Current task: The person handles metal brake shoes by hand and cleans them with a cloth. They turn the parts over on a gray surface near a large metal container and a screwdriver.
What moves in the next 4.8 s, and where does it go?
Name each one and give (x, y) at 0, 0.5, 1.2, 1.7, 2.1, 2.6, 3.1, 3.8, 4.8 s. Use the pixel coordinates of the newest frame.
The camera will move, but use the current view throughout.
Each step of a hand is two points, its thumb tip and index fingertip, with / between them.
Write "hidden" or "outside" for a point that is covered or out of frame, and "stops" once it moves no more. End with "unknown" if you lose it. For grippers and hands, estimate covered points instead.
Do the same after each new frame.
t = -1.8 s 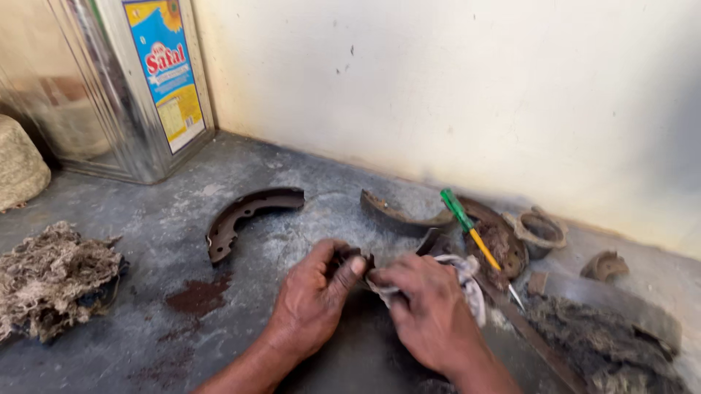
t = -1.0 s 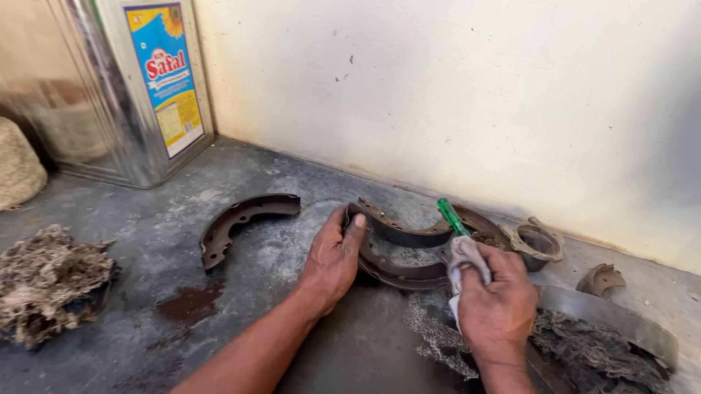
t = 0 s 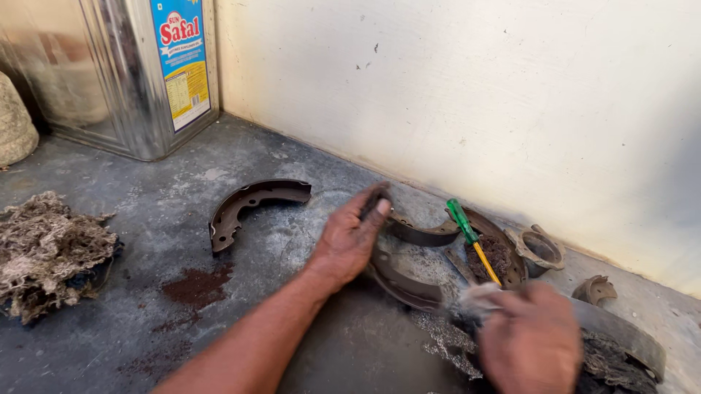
dark curved metal brake shoe: (388, 278) (380, 273) (388, 267) (392, 267) (386, 272) (380, 273) (378, 268) (384, 264) (384, 271)
white cleaning cloth: (478, 301) (412, 295) (417, 282) (424, 277) (454, 292) (459, 298) (394, 331) (375, 302) (372, 332)
left hand: (383, 209)/(382, 193) (387, 210)/(388, 189) (406, 231)/(388, 210) (399, 231)/(386, 211) (405, 232)/(390, 205) (401, 213)/(393, 207) stops
right hand: (509, 314)/(491, 297) (418, 296)/(424, 278) (412, 288)/(422, 282) (422, 283)/(428, 287) (454, 269)/(457, 253) (408, 313)/(379, 305) (390, 341)/(371, 331) (381, 295)/(377, 286) (362, 337)/(360, 315)

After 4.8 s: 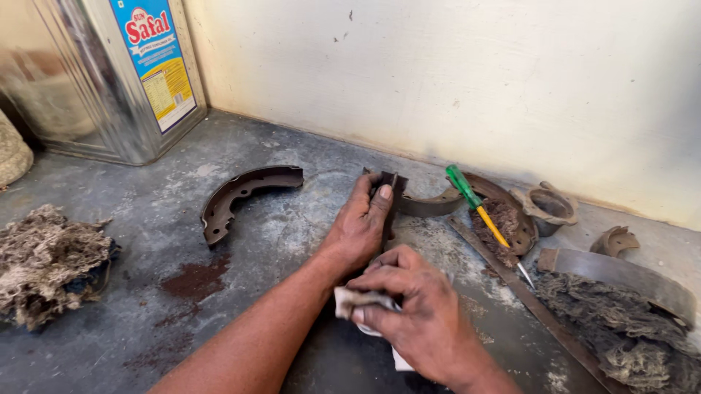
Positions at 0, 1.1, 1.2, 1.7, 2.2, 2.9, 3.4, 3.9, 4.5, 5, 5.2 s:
dark curved metal brake shoe: (381, 246) (389, 252) (385, 258) (384, 246) (382, 278) (382, 282) (379, 288) (384, 281) (378, 279) (369, 265) (369, 262)
white cleaning cloth: (367, 309) (378, 282) (383, 277) (374, 270) (415, 255) (466, 258) (428, 226) (451, 260) (450, 237) (411, 272) (421, 274)
left hand: (389, 186)/(385, 181) (410, 203)/(408, 197) (413, 201)/(415, 198) (395, 200)/(401, 196) (404, 208)/(413, 207) (403, 211)/(413, 206) (408, 218)/(417, 211) (406, 216)/(408, 211) (402, 213)/(412, 214) (391, 202)/(400, 202) (388, 188)/(399, 188)
right hand: (356, 314)/(352, 292) (375, 284)/(382, 272) (383, 273)/(392, 259) (377, 294)/(360, 275) (424, 256)/(416, 231) (409, 272)/(394, 248) (421, 250)/(417, 213) (464, 240)/(472, 209) (419, 279)/(414, 211) (385, 319)/(357, 311) (422, 266)/(411, 234)

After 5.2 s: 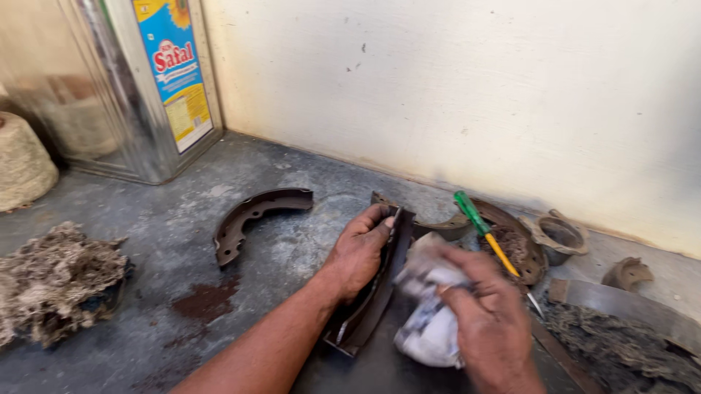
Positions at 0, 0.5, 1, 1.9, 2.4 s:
dark curved metal brake shoe: (378, 287) (374, 285) (381, 263) (395, 294) (373, 259)
white cleaning cloth: (429, 301) (409, 279) (387, 324) (414, 308) (377, 332)
left hand: (398, 214)/(408, 213) (386, 215)/(395, 209) (374, 202)/(383, 200) (384, 234)/(410, 220) (344, 214)/(364, 202)
right hand: (431, 293)/(420, 260) (393, 328)/(376, 298) (379, 321)/(370, 293) (410, 281)/(412, 261) (370, 318)/(371, 296)

